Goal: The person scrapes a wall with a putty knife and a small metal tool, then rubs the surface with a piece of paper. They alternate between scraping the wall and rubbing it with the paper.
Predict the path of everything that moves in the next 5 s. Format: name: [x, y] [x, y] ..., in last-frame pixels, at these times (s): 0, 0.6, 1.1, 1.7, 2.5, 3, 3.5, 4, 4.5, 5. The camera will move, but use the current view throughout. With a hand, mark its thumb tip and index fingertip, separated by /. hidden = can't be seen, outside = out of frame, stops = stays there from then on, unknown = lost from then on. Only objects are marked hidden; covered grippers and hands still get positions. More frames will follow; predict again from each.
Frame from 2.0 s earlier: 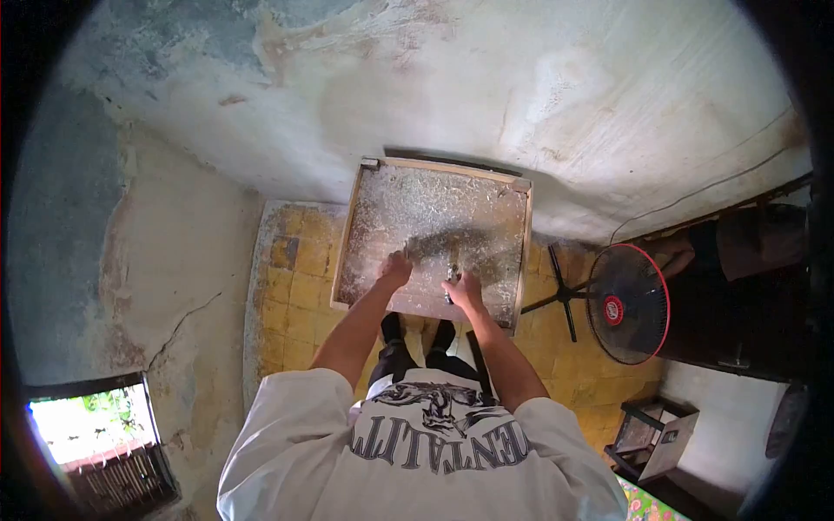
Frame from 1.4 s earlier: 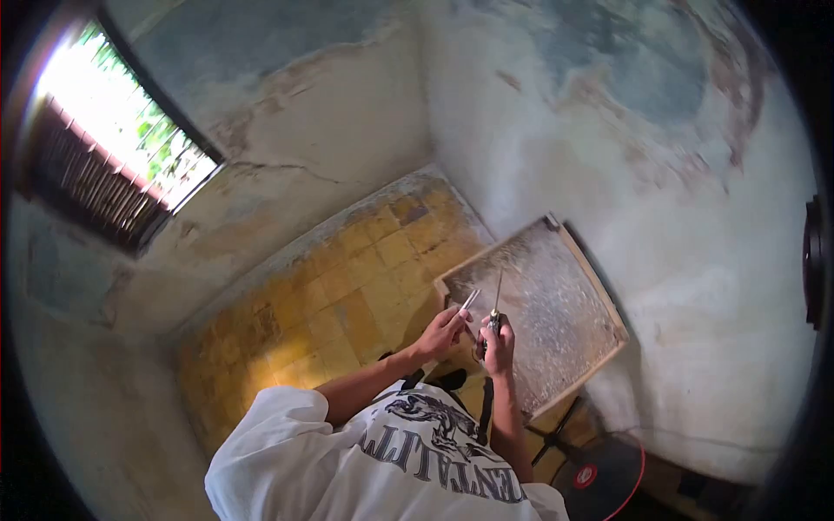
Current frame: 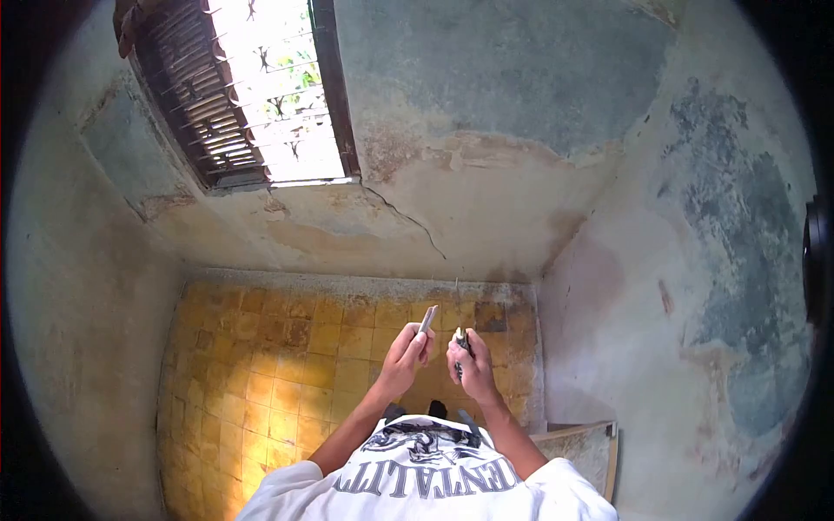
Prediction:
putty knife with patterned handle: [460, 332] [464, 194] [441, 93] [418, 100] [309, 166] [296, 199] [284, 216] [292, 216] stops
small slim metal tool: [426, 322] [424, 191] [430, 98] [410, 100] [277, 175] [267, 216] [274, 218] [290, 219] [291, 214] [291, 212]
left hand: [422, 334]/[432, 336] [423, 196]/[422, 209] [436, 101]/[437, 104] [408, 102]/[415, 107] [276, 179]/[285, 185] [272, 215]/[273, 222] [274, 218]/[275, 215] [291, 218]/[297, 217] [292, 213]/[294, 211] [291, 211]/[295, 209]
right hand: [454, 344]/[457, 352] [465, 204]/[460, 206] [444, 106]/[447, 93] [422, 114]/[420, 99] [309, 169]/[310, 168] [297, 202]/[294, 206] [282, 221]/[283, 222] [292, 218]/[295, 216] [294, 218]/[295, 213] [292, 214]/[293, 210]

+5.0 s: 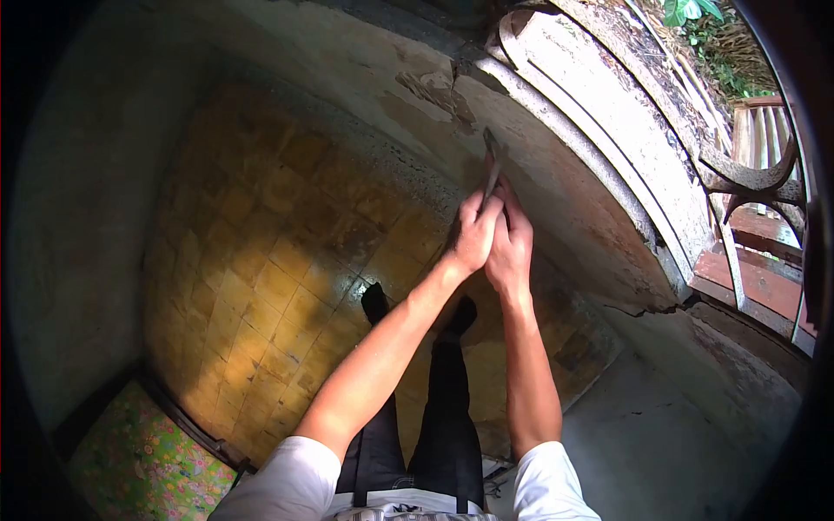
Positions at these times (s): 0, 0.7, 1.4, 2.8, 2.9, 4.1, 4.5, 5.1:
putty knife with patterned handle: [494, 172] [487, 167] [486, 171] [480, 168] [477, 165] stops
small slim metal tool: [490, 182] [479, 174] [485, 173] [476, 165] stops
left hand: [497, 191]/[504, 172] [489, 183]/[492, 164] [492, 182]/[499, 176] [487, 171]/[498, 171] [483, 173]/[495, 174] stops
right hand: [495, 200]/[496, 170] [486, 196]/[487, 175] [485, 200]/[487, 180] [486, 189]/[478, 173] [483, 189]/[475, 178] [476, 191]/[466, 185] [480, 192]/[473, 177] [479, 192]/[471, 179]

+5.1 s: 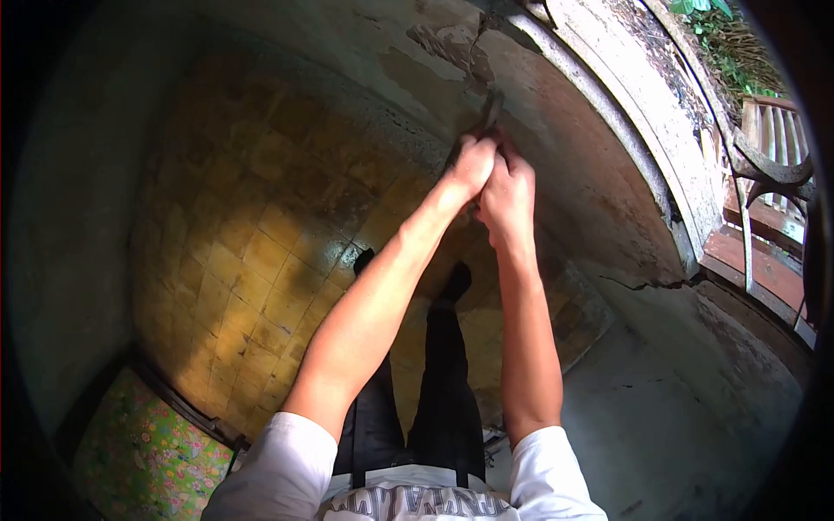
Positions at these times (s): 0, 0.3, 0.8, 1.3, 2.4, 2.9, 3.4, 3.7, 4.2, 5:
right hand: [498, 152]/[487, 139] [500, 151]/[492, 138] [497, 148]/[486, 134] [499, 151]/[489, 137] [503, 157]/[500, 137] [511, 159]/[506, 134] [506, 152]/[503, 128] [505, 151]/[501, 129] [506, 151]/[503, 126] [501, 153]/[497, 133]

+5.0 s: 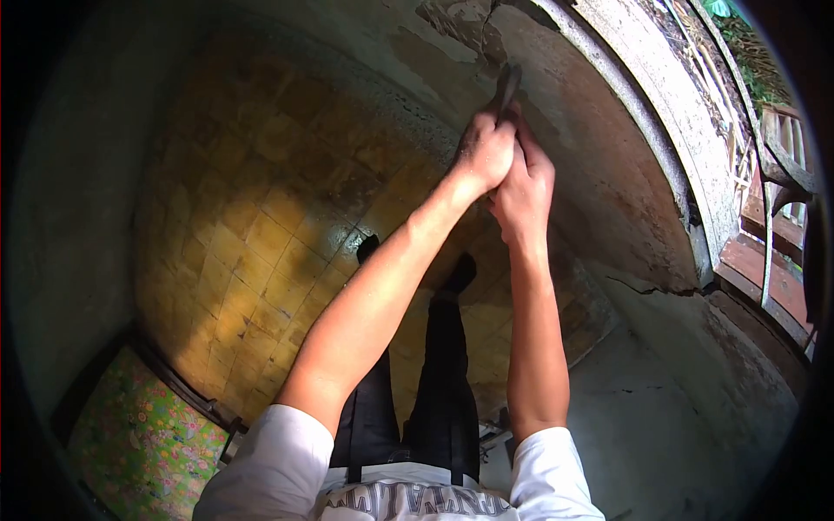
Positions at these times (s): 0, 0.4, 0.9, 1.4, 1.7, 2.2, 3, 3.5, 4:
small slim metal tool: [503, 100] [514, 100] [505, 94] [506, 103] [502, 108] [509, 117] [499, 108] stops

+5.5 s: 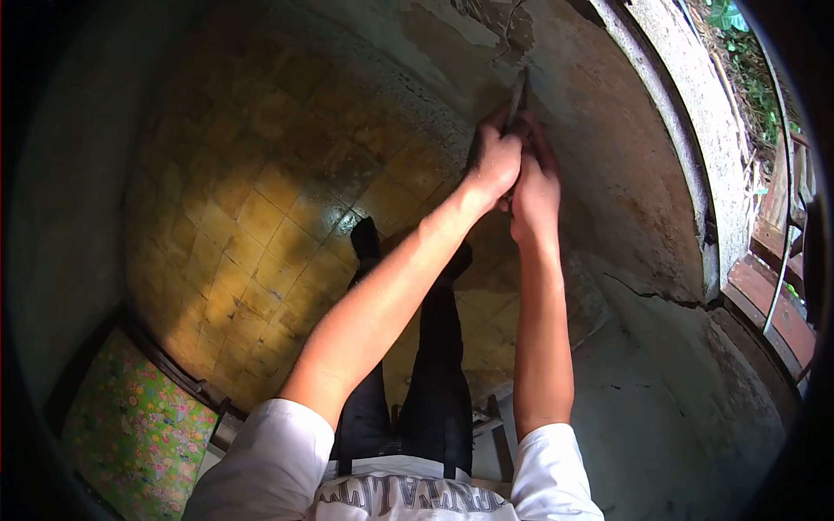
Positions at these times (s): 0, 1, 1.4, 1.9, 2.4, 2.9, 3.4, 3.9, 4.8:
putty knife with patterned handle: [520, 104] [516, 89] [525, 98] [519, 91] [523, 94] [516, 87] [520, 92] [519, 90] [518, 126]
small slim metal tool: [513, 106] hidden hidden hidden hidden hidden hidden hidden [488, 91]
left hand: [529, 114]/[534, 110] [526, 105]/[530, 124] [532, 108]/[532, 109] [527, 99]/[529, 106] [532, 101]/[534, 108] [523, 105]/[534, 128] [527, 101]/[534, 114] [525, 104]/[535, 126] [507, 102]/[524, 103]
right hand: [523, 144]/[529, 118] [519, 126]/[517, 106] [526, 132]/[525, 114] [521, 130]/[518, 115] [526, 130]/[523, 115] [514, 130]/[497, 131] [518, 135]/[516, 112] [520, 134]/[514, 114] [522, 128]/[524, 106]

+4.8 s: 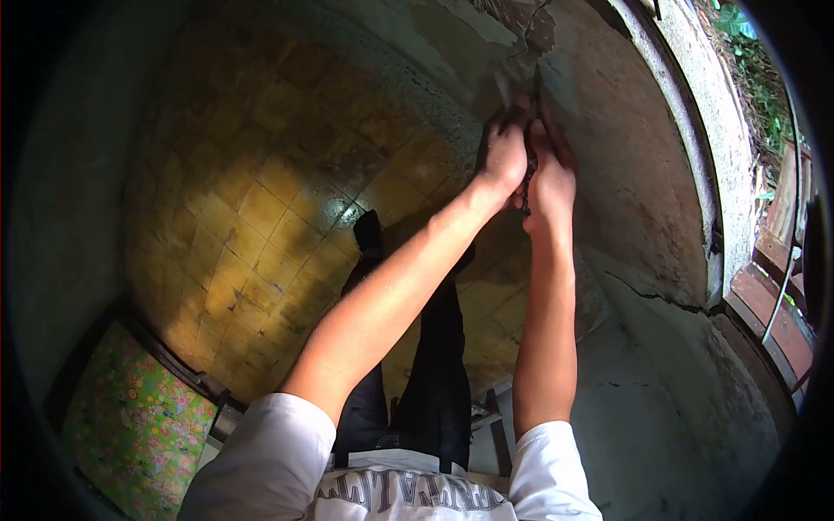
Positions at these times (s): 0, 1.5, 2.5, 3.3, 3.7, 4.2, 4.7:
putty knife with patterned handle: [534, 128] [533, 90] [523, 80] [524, 86] stops
left hand: [524, 103]/[540, 105] [535, 97]/[541, 108] [526, 105]/[535, 132] [534, 99]/[538, 124] [541, 100]/[546, 127] [535, 109]/[546, 134] [536, 110]/[547, 131]
right hand: [539, 131]/[540, 108] [541, 132]/[530, 103] [532, 128]/[512, 123] [533, 126]/[523, 106] [539, 130]/[530, 110] [540, 135]/[517, 161] [535, 130]/[509, 134]

